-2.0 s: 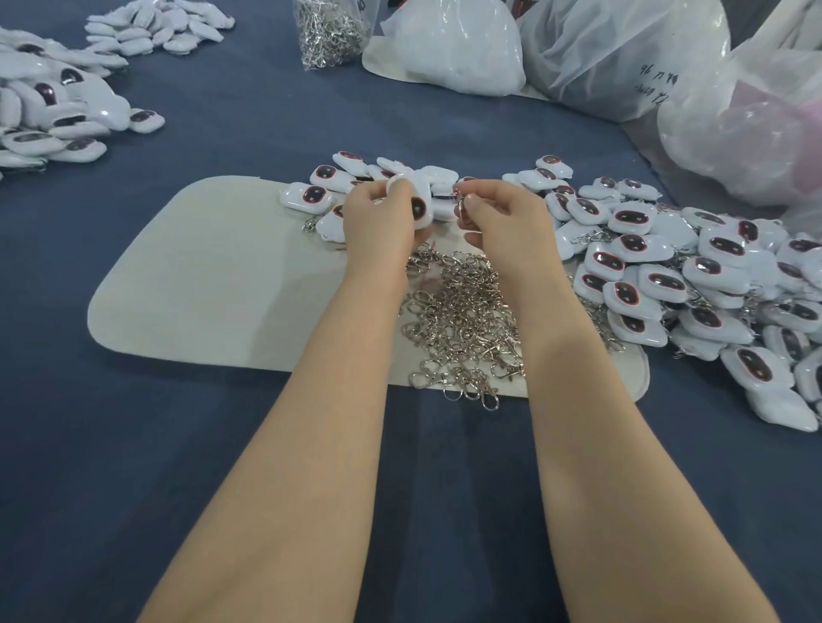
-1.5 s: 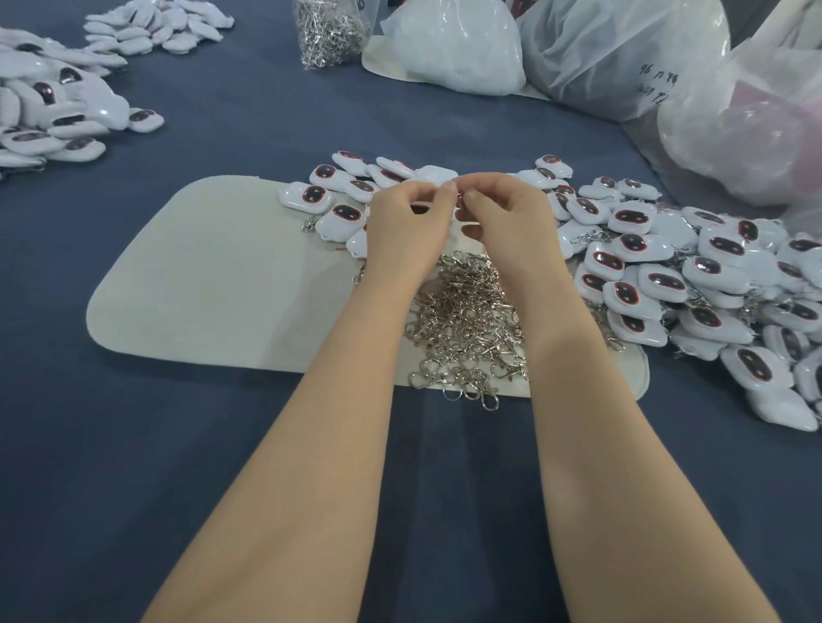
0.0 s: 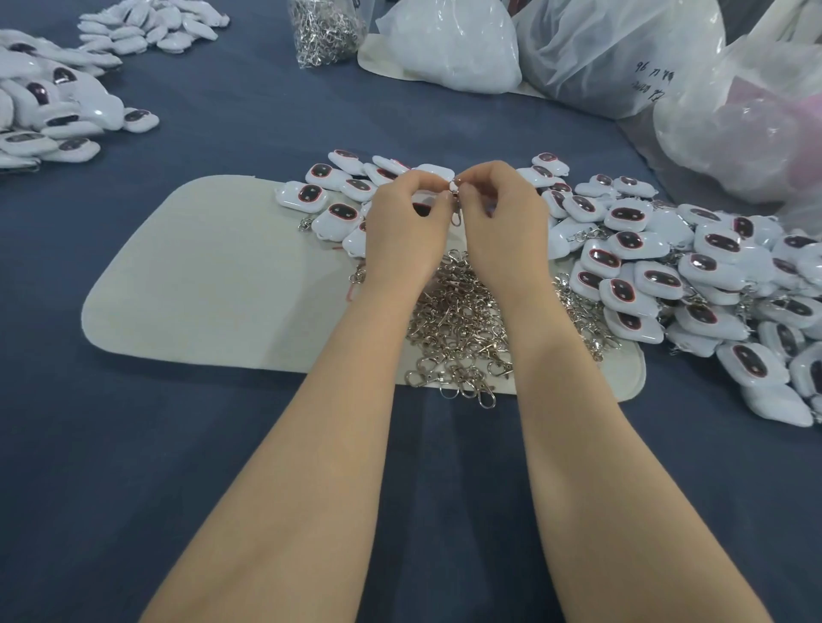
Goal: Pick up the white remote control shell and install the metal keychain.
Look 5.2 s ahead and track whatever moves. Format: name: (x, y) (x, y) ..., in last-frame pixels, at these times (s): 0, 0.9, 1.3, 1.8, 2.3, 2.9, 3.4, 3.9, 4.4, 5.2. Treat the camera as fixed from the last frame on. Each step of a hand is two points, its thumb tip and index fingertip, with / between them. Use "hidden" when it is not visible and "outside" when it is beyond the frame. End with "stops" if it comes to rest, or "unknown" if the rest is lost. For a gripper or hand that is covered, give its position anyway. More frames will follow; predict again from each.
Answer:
white remote shell with dark oval panel: (423, 204) (424, 204) (423, 205) (420, 206) (422, 206) (443, 210) (443, 209) (443, 211) (440, 209) (434, 205)
left hand: (443, 190)/(452, 188) (438, 188)/(445, 194) (438, 194)/(447, 195) (428, 193)/(436, 198) (430, 195)/(438, 199) (458, 216)/(452, 186) (456, 217)/(446, 186) (457, 217)/(436, 180) (463, 213)/(431, 184) (440, 213)/(452, 174)
right hand: (470, 185)/(457, 182) (466, 192)/(458, 179) (464, 197)/(459, 185) (447, 206)/(447, 193) (450, 214)/(451, 203) (481, 208)/(480, 197) (483, 203)/(481, 195) stops

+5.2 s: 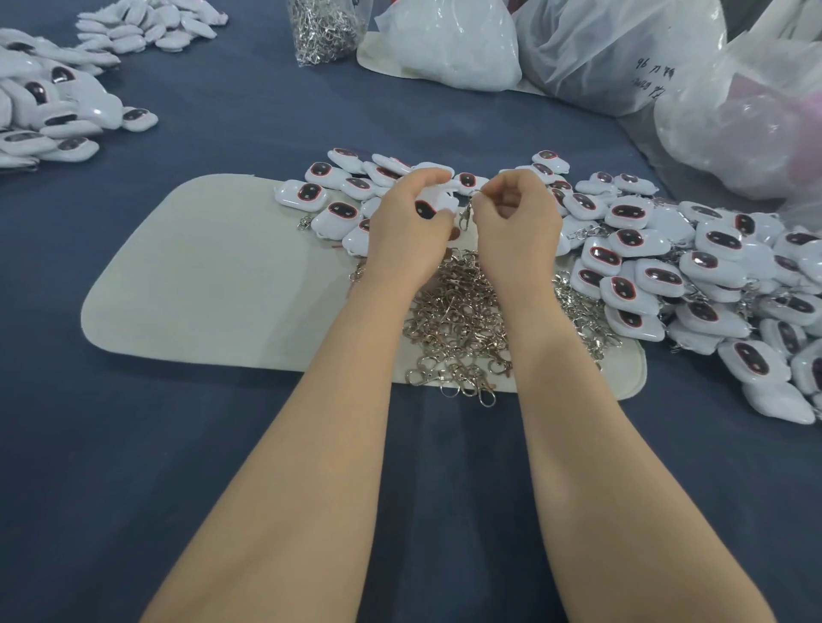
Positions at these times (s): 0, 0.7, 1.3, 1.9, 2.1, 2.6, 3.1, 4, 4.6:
white remote shell with dark oval panel: (434, 203) (424, 203) (440, 205) (438, 205) (435, 203) (441, 200) (418, 190) (428, 196) (432, 184)
metal keychain clasp: (465, 214) (447, 198) (466, 209) (462, 209) (460, 208) (465, 193) (455, 211) (454, 199) (453, 206)
left hand: (440, 211)/(453, 171) (431, 196)/(441, 203) (451, 205)/(436, 173) (455, 207)/(440, 183) (452, 206)/(439, 182) (443, 190)/(446, 185) (427, 186)/(417, 165) (422, 189)/(428, 183) (438, 180)/(451, 148)
right hand: (483, 196)/(483, 188) (455, 203)/(455, 192) (482, 202)/(478, 195) (476, 205)/(467, 200) (476, 208)/(465, 201) (476, 185)/(479, 168) (470, 191)/(457, 189) (466, 176)/(463, 176) (466, 198)/(457, 205)

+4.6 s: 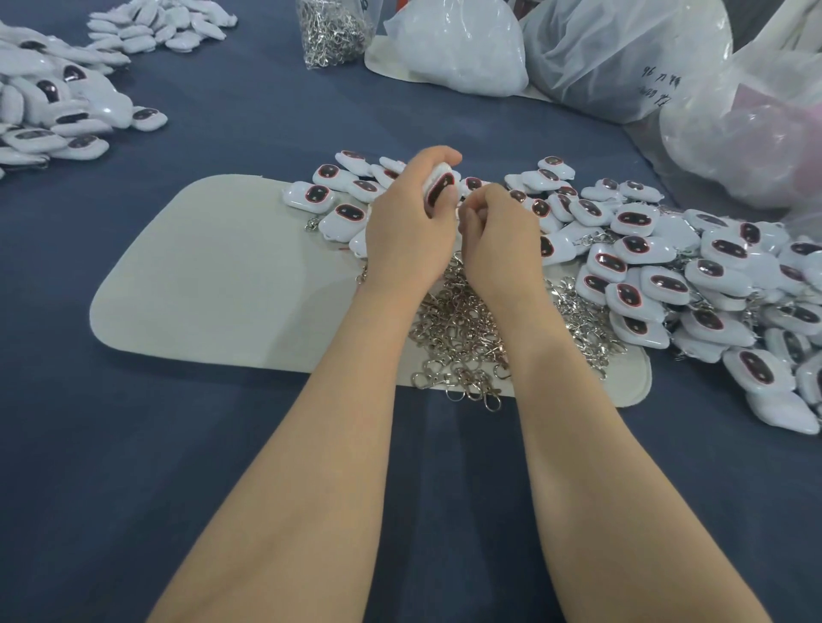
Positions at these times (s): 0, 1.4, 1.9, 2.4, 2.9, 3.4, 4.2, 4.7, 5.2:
white remote shell with dark oval panel: (439, 189) (427, 180) (543, 155) (586, 211) stops
metal keychain clasp: (460, 211) (456, 205) (479, 188) hidden hidden hidden hidden hidden hidden
white remote shell with dark oval panel: hidden hidden hidden (442, 236) (442, 237) (472, 209) (379, 184) (399, 193) (429, 210)
metal keychain clasp: hidden hidden hidden hidden hidden hidden (434, 253) (459, 213) (479, 192)
left hand: (446, 184)/(459, 154) (428, 173)/(435, 140) (393, 163)/(399, 150) (379, 179)/(385, 170) (390, 183)/(399, 167) (448, 165)/(457, 194) (376, 161)/(370, 160) (399, 186)/(404, 153) (464, 201)/(465, 211)
right hand: (472, 203)/(463, 210) (470, 197)/(454, 195) (529, 166)/(515, 179) (424, 235)/(428, 216) (419, 239)/(436, 216) (516, 153)/(493, 191) (436, 238)/(436, 234) (463, 197)/(461, 205) (484, 188)/(490, 185)

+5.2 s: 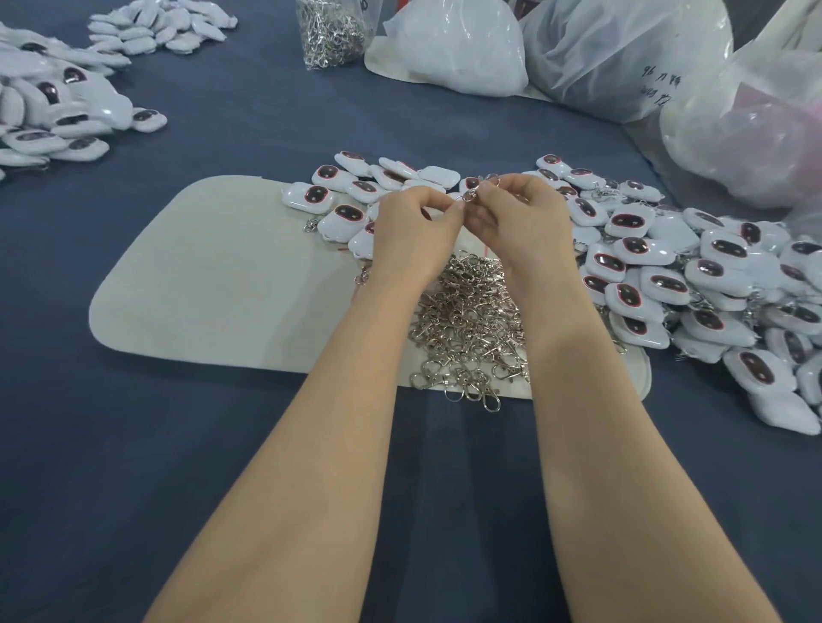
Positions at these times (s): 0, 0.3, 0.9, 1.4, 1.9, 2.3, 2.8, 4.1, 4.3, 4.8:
white remote shell with dark oval panel: (428, 209) (428, 211) (422, 205) (425, 201) (420, 190) (419, 192) (417, 190) (412, 184) stops
metal keychain clasp: (478, 191) (479, 193) (467, 197) (468, 197) (450, 198) (457, 201) (452, 203) (456, 202) (453, 208) (454, 209)
left hand: (462, 201)/(464, 210) (452, 199)/(456, 211) (444, 199)/(450, 208) (440, 201)/(449, 210) (435, 197)/(442, 209) (451, 199)/(457, 208) (438, 196)/(444, 201) stops
right hand: (482, 188)/(489, 185) (487, 192)/(496, 186) (473, 190)/(484, 182) (478, 197)/(483, 182) (457, 206)/(449, 201) (460, 204)/(457, 199) (463, 203)/(449, 192) (462, 204)/(466, 195) stops

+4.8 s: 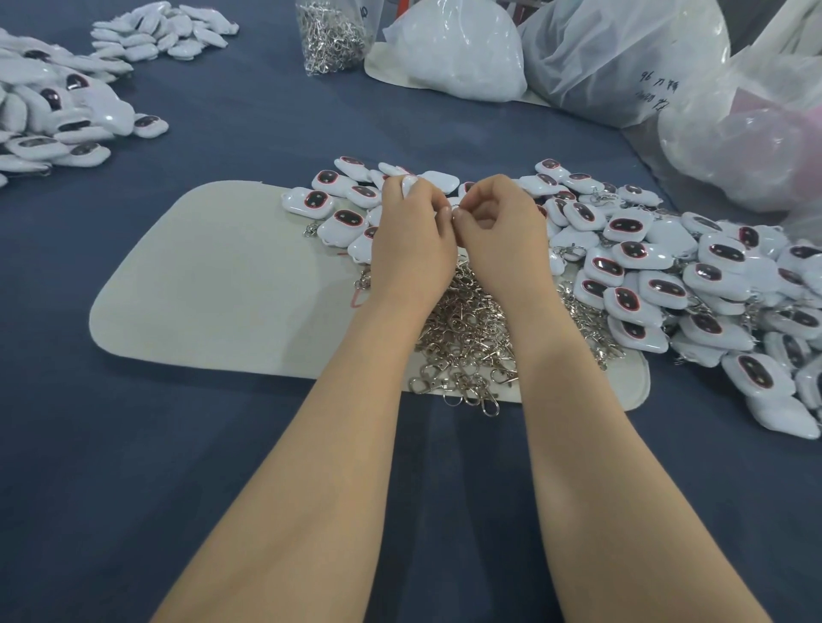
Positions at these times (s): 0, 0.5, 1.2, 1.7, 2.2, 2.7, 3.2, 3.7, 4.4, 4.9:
white remote shell with dark oval panel: (412, 189) (406, 192) (447, 208) (444, 214) (441, 217) (427, 206) (435, 210) (429, 200) (431, 207) (428, 197)
metal keychain clasp: (453, 214) (447, 218) (472, 224) (470, 223) (460, 224) (450, 219) (461, 210) (455, 213) (459, 206) (457, 227)
left hand: (439, 205)/(442, 206) (429, 201)/(433, 205) (461, 205)/(458, 200) (459, 213)/(443, 203) (449, 211)/(436, 203) (427, 208)/(427, 211) (439, 202)/(436, 205) (441, 190)/(439, 175) (433, 195)/(434, 196) (435, 185)/(438, 170)
right hand: (459, 214)/(461, 206) (455, 216)/(453, 211) (485, 211)/(484, 206) (482, 211)/(477, 207) (471, 225)/(464, 223) (454, 208)/(453, 193) (476, 198)/(468, 190) (464, 215)/(450, 202) (473, 196)/(462, 188) (469, 204)/(459, 210)

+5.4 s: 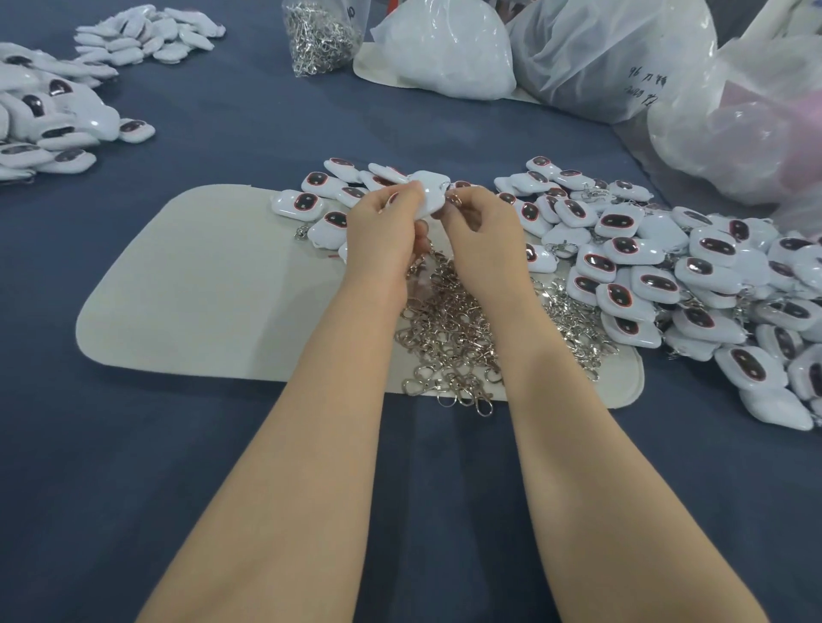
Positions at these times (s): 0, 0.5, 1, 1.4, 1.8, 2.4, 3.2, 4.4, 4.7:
white remote shell with dark oval panel: (421, 195) (422, 199) (417, 195) (429, 192) (425, 196) (416, 188) (417, 190) (659, 233) (659, 233)
metal keychain clasp: hidden hidden hidden hidden hidden hidden hidden (425, 255) (441, 236)
left hand: (417, 192)/(422, 193) (415, 199)/(419, 202) (416, 181)/(402, 179) (440, 187)/(439, 163) (414, 191)/(415, 198) (417, 177)/(415, 158) (411, 179)/(417, 151) (399, 240)/(391, 213) (413, 232)/(399, 216)
right hand: (443, 203)/(434, 200) (446, 197)/(437, 189) (464, 194)/(453, 193) (454, 214)/(443, 219) (457, 194)/(452, 189) (459, 203)/(449, 204) (440, 197)/(421, 207) (435, 249)/(425, 248) (455, 223)/(451, 219)

